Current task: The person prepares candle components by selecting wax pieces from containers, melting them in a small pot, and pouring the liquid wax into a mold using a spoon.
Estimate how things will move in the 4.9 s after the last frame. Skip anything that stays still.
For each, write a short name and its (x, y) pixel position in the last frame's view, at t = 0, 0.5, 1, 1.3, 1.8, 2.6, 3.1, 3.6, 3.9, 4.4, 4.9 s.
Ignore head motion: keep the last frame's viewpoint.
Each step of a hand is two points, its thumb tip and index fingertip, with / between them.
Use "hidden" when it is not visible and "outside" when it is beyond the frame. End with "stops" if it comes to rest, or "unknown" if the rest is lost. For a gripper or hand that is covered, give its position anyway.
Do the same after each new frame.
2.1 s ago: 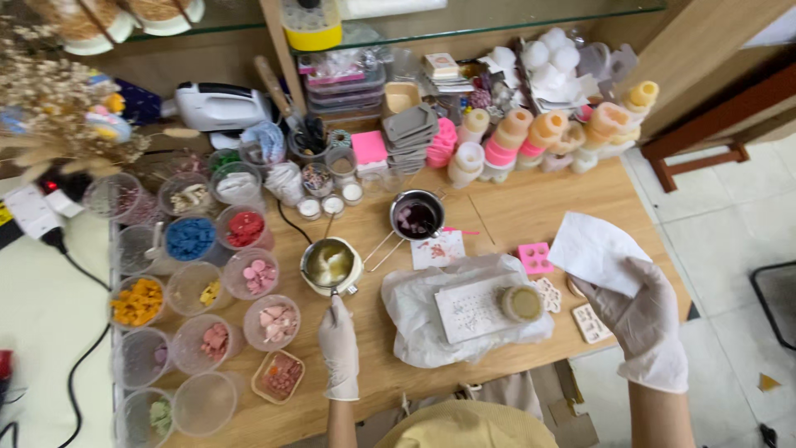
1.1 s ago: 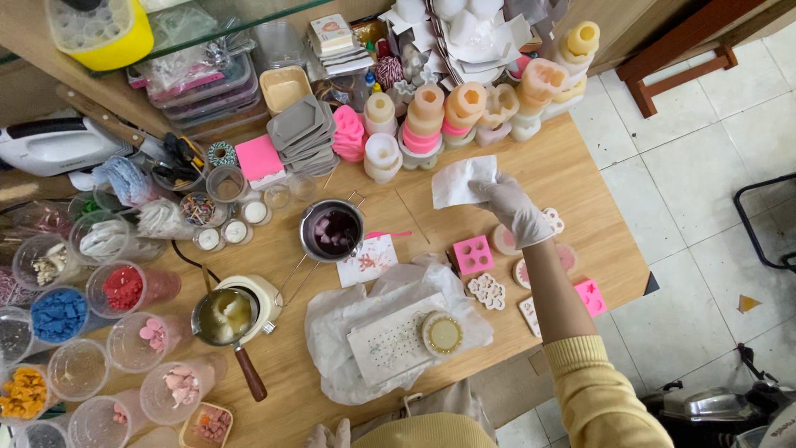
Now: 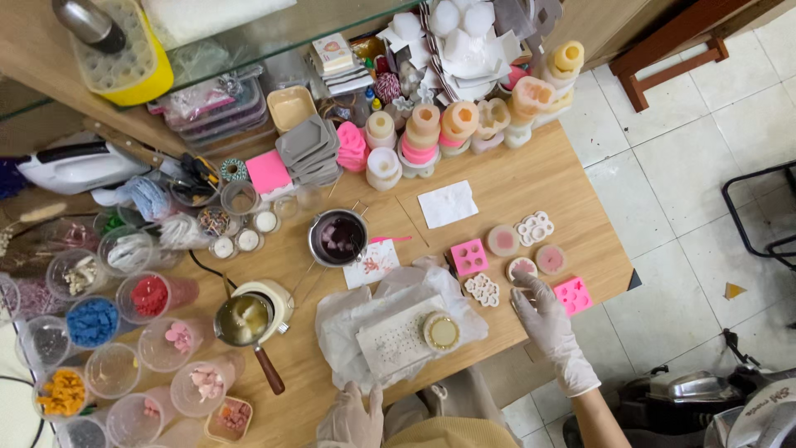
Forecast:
round wax-filled silicone mold: (442, 331) (442, 331) (442, 331) (442, 331) (442, 331) (446, 343) (445, 351) (445, 356) (444, 358) (440, 361) (436, 363)
left hand: (378, 387)/(356, 394) (403, 438)/(382, 440) (422, 439)/(402, 432) (412, 441)/(395, 433) (398, 435)/(386, 433) (405, 426)/(391, 426) (405, 427)/(390, 423) stops
right hand: (514, 292)/(517, 273) (488, 360)/(508, 318) (451, 397)/(490, 338) (447, 386)/(484, 334) (447, 385)/(480, 333) (431, 374)/(461, 322) (430, 378)/(454, 321) (433, 376)/(457, 320) (435, 377)/(456, 321) (434, 376)/(455, 321) (437, 383)/(464, 323)

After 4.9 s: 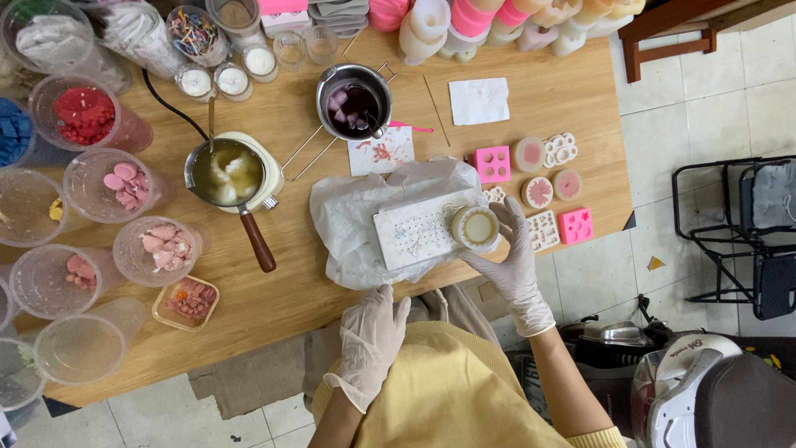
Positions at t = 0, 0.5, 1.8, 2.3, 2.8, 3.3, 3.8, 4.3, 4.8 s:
round wax-filled silicone mold: (476, 228) (461, 211) stops
small pot with wooden handle: (225, 172) (225, 172) (225, 172) (197, 147) (195, 147) (193, 149) (199, 149) stops
metal stirring spoon: (211, 128) (211, 128) (211, 128) (211, 128) (174, 133) (242, 131) (243, 132) (197, 137) (205, 151)
left hand: (407, 299)/(386, 294) (407, 298)/(387, 300) (293, 272)/(281, 263) (229, 214)/(255, 203) (221, 202)/(246, 215) stops
right hand: (460, 257)/(507, 197) (472, 250)/(515, 201) (499, 238)/(523, 204) (220, 86)/(237, 63) (161, 132)/(153, 118) (240, 98)/(244, 105) (251, 91)/(252, 110) (199, 117)/(203, 124) (200, 136)/(203, 128)

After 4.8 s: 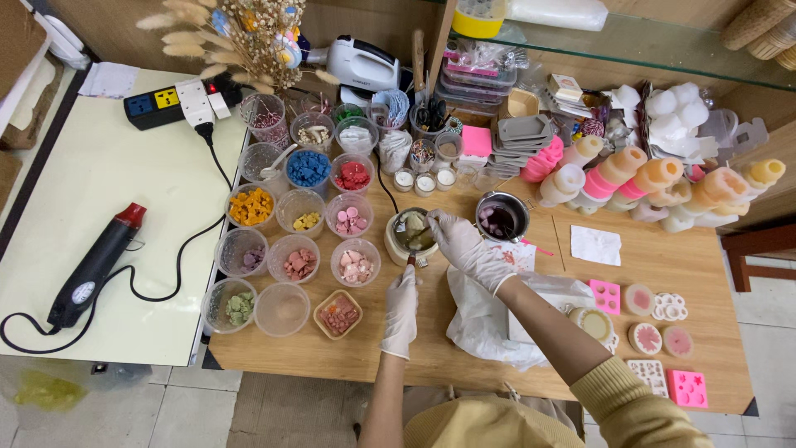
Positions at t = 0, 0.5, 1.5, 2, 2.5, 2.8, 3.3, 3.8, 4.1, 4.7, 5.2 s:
metal stirring spoon: (423, 230) (415, 223) (431, 226) (428, 227) (427, 229) (438, 228) (432, 225) (430, 230) (433, 228) (433, 235) (439, 238)
right hand: (431, 220)/(431, 217) (423, 215)/(421, 214) (443, 226)/(443, 220) (441, 223)/(443, 220) (443, 236)/(439, 232) (452, 226)/(449, 224) (439, 230)/(437, 227) (445, 232)/(445, 230) (446, 232)/(446, 231) (445, 245)/(445, 238) (459, 239)/(454, 236)

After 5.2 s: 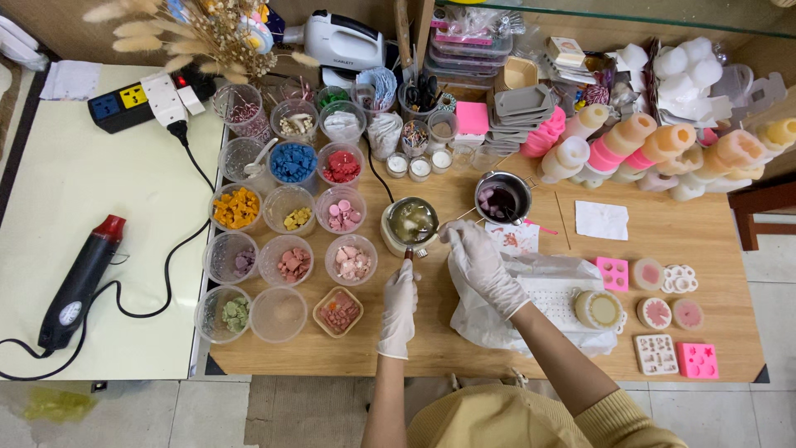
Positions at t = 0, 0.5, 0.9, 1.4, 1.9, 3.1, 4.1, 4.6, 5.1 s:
small pot with wooden handle: (412, 221) (414, 220) (413, 220) (414, 220) (416, 216) (423, 206) stops
metal stirring spoon: (434, 230) (431, 218) (434, 216) (430, 219) (452, 206) stops
small glass jar of white powder: (442, 159) (442, 159) (442, 159) (442, 159) (442, 159) (511, 165) (422, 365) (412, 268) (413, 217)
small pink plastic spoon: (541, 228) (541, 228) (541, 228) (541, 228) (541, 228) hidden (522, 219) (578, 188) (453, 225)
left hand: (406, 261)/(415, 279) (408, 262)/(417, 279) (407, 263)/(416, 281) (408, 262)/(417, 280) (408, 262)/(419, 279) (408, 270)/(411, 276) (435, 308)/(469, 309) (392, 248)/(427, 247) (397, 200)/(409, 200)
right hand: (454, 231)/(450, 228) (443, 231)/(440, 223) (450, 221)/(447, 218) (441, 226)/(438, 223) (478, 167)/(484, 164) (506, 180)/(528, 152) (534, 221)/(530, 213) (584, 197)/(584, 193) (462, 228)/(466, 219)

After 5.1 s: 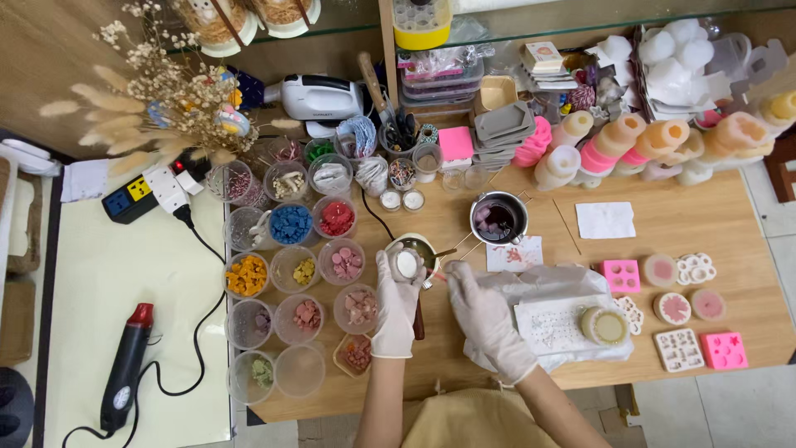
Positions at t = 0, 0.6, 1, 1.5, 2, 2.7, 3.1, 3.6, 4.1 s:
small pink plastic spoon: (439, 276) (403, 269) (404, 269) (410, 265) (412, 268) (416, 273) (418, 265) (406, 271) hidden
right hand: (447, 280)/(451, 270) (408, 278)/(410, 272) (410, 280)/(416, 278) (413, 279)/(417, 275) (419, 274)/(425, 271) (430, 286)/(426, 274) (431, 279)/(428, 267) (418, 287)/(419, 277) (417, 276)/(421, 271)

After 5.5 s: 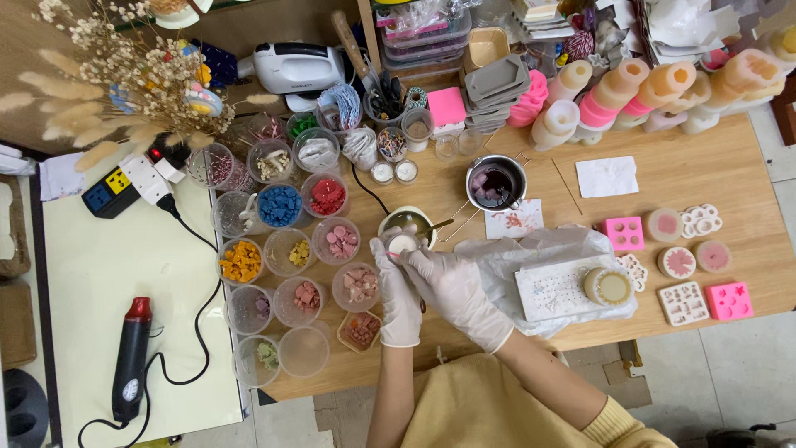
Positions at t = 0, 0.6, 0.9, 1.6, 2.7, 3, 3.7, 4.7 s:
small glass jar of white powder: (402, 248) (406, 247) (398, 247) (396, 243) (384, 226) (389, 226) (391, 232) (386, 240)
small pink plastic spoon: (397, 254) (422, 235) (428, 243) (420, 235) (423, 231) (417, 236) (429, 240) (436, 254)
left hand: (373, 242)/(398, 233) (384, 235)/(395, 227) (371, 235)/(388, 227) (367, 231)/(388, 223) (361, 213)/(380, 210) (368, 218)/(387, 212) (367, 221)/(387, 217) (365, 232)/(382, 225)
right hand: (408, 265)/(411, 254) (426, 248)/(432, 241) (439, 248)/(443, 242) (430, 247)/(433, 237) (435, 241)/(431, 230) (432, 248)/(425, 233) (432, 240)/(439, 238) (445, 254)/(457, 253)

